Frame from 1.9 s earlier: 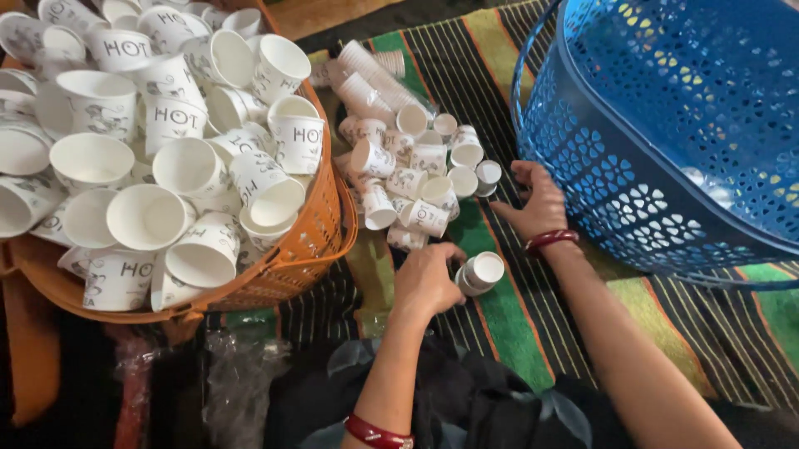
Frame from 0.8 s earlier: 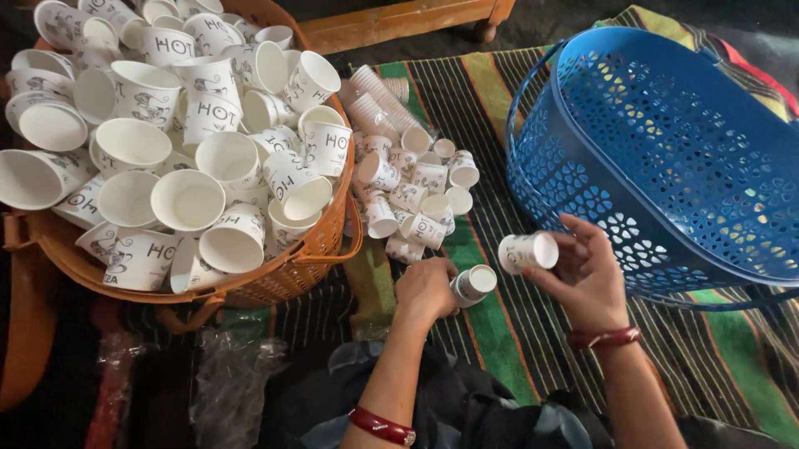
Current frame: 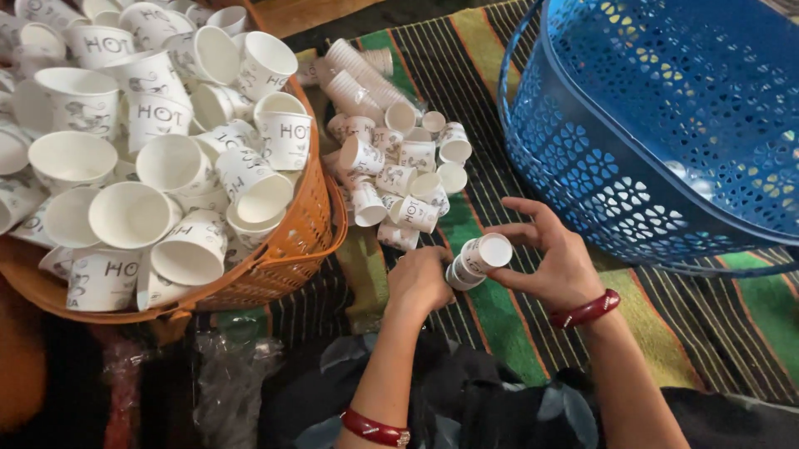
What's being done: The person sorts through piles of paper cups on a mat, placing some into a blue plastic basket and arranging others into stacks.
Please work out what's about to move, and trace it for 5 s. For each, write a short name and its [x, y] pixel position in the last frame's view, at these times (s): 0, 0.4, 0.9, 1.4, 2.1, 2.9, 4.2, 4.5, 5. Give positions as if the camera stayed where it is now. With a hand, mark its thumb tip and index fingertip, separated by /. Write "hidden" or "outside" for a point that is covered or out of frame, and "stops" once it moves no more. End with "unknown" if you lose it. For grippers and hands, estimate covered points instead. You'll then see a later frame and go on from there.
small white printed paper cup: [484, 256] [497, 263] [496, 268] [496, 268] [496, 268] [496, 268] hidden hidden hidden
small white printed paper cup: [416, 215] [416, 215] [416, 215] [416, 215] [423, 217] [456, 211] [483, 253] stops
left hand: [449, 299]/[451, 263] [426, 251]/[429, 238] [435, 242]/[434, 200] [434, 242]/[440, 201] [441, 237]/[438, 199] [479, 219]/[458, 192] [472, 257]/[470, 228] [457, 227]/[462, 209] [447, 222]/[448, 221]
right hand: [491, 270]/[508, 201] [502, 280]/[508, 206] [494, 285]/[499, 211] [490, 287]/[493, 217] [488, 287]/[489, 224] [483, 296]/[478, 233] [473, 285]/[471, 231] stops

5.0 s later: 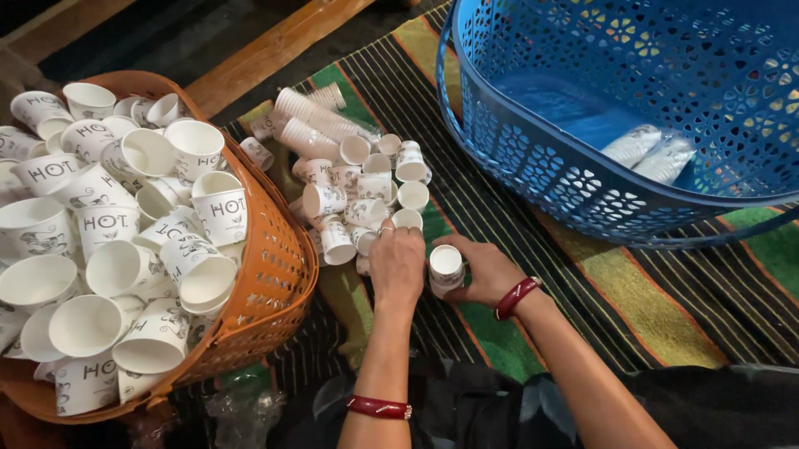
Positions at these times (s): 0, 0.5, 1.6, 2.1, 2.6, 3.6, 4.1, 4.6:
small white printed paper cup: hidden hidden [422, 236] [445, 257] [443, 263] [445, 273] stops
small white printed paper cup: [407, 222] [407, 222] [407, 222] [407, 222] [407, 222] [409, 231] [427, 218] [440, 225]
left hand: [411, 243]/[414, 242] [408, 237]/[410, 229] [434, 255]/[416, 216] [453, 280]/[445, 245] [450, 279]/[446, 248] [411, 245]/[412, 232] [412, 224]/[401, 225] [416, 228]/[403, 230]
right hand: [444, 296]/[437, 244] [444, 298]/[436, 245] [442, 299]/[434, 246] [443, 297]/[438, 253] [444, 295]/[438, 248] [448, 311]/[435, 258] [463, 260]/[460, 216] [444, 248]/[455, 200]

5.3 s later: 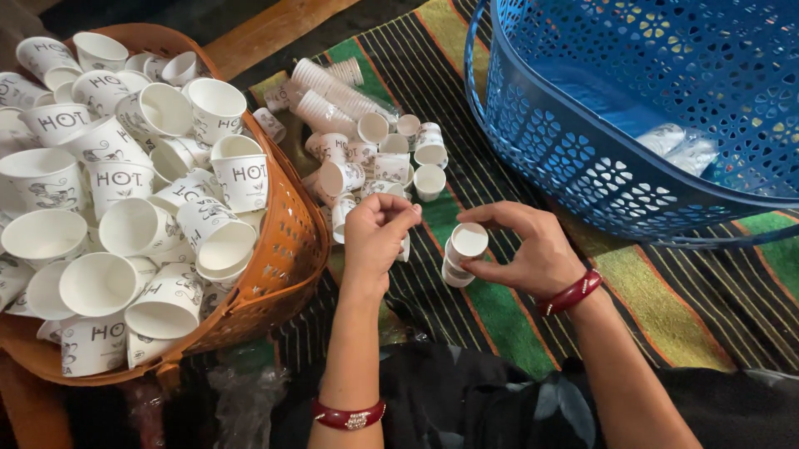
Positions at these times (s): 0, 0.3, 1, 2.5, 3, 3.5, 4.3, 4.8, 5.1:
small white printed paper cup: [467, 244] [465, 247] [456, 259] [456, 259] [456, 259] hidden hidden hidden hidden
small white printed paper cup: hidden hidden hidden [427, 203] [485, 214] [463, 247] [460, 260] stops
small white printed paper cup: hidden hidden hidden hidden hidden [380, 221] [380, 221] [390, 226] [422, 219]
left hand: [419, 210]/[410, 209] [408, 217]/[399, 216] [396, 226]/[398, 224] [415, 210]/[410, 208] [432, 222]/[444, 220] [395, 227]/[385, 222] [383, 252]/[377, 245] [394, 233]/[386, 238] [398, 217]/[401, 225]
right hand: [466, 262]/[464, 217] [463, 267]/[461, 222] [453, 276]/[450, 236] [453, 264]/[454, 209] [491, 225]/[499, 172] [463, 268]/[463, 221] [462, 278]/[458, 239] [459, 286]/[462, 222] [456, 265]/[466, 206]

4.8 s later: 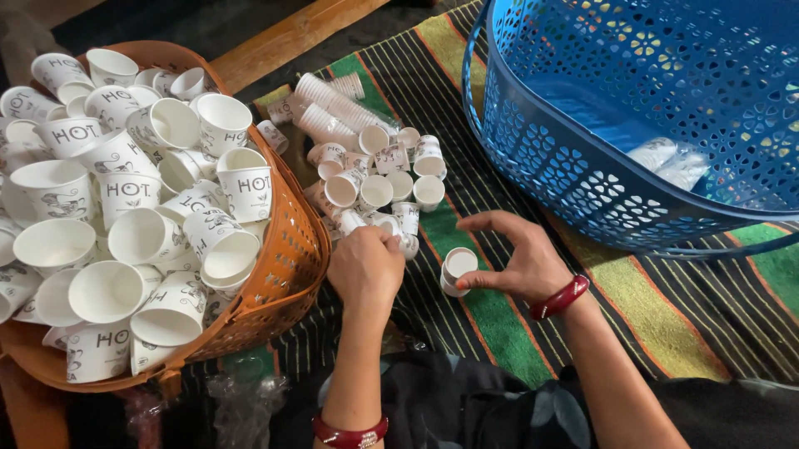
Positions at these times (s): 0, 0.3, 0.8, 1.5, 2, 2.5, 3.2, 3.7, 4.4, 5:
small white printed paper cup: [392, 233] [423, 227] [456, 240] [462, 254] [456, 265] [456, 265] [456, 265] hidden hidden hidden
small white printed paper cup: hidden hidden hidden hidden [383, 228] [394, 225] [413, 220] [452, 249] [458, 266] [457, 267]
left hand: [396, 240]/[388, 244] [399, 224]/[402, 232] [423, 235]/[432, 246] [412, 227]/[412, 231] [380, 235]/[376, 219] [380, 230]/[381, 220] [419, 226]/[394, 206] [451, 261]/[444, 228] [455, 264]/[439, 237] [389, 262]/[374, 253]
right hand: [459, 291]/[462, 229] [457, 271]/[466, 213] [456, 265]/[466, 212] [463, 272]/[467, 230] [460, 281]/[460, 243] [454, 284]/[456, 248] [459, 298]/[457, 229] stops

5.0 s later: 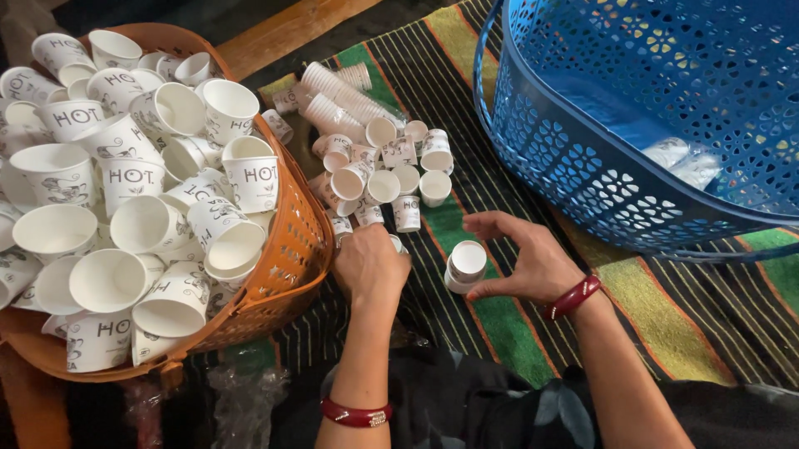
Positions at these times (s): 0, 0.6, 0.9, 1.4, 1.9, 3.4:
small white printed paper cup: [395, 246] [400, 247] [423, 211] [465, 245] [468, 257] [467, 261]
left hand: [396, 255]/[381, 245] [406, 256]/[383, 240] [423, 223]/[399, 200] [464, 260]/[457, 217] [467, 275]/[466, 236] [420, 228]/[390, 220]

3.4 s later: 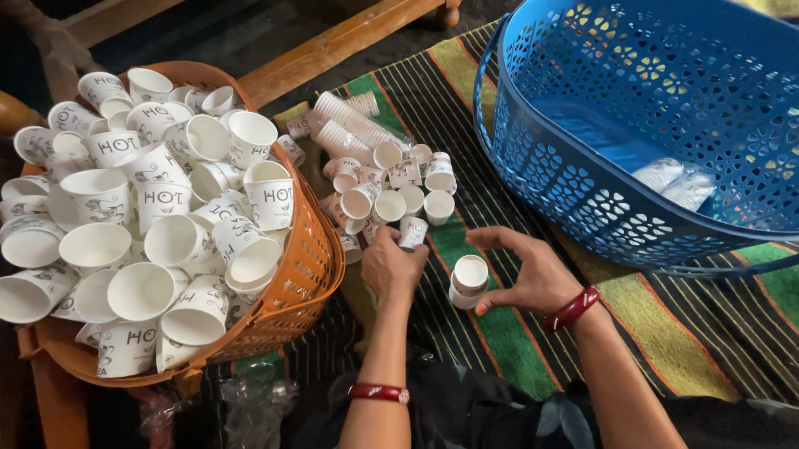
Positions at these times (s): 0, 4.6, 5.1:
clear plastic sleeve: hidden [429, 362] [414, 351]
left hand: [424, 243]/[395, 235] [419, 372]/[399, 347] [444, 346]/[442, 332]

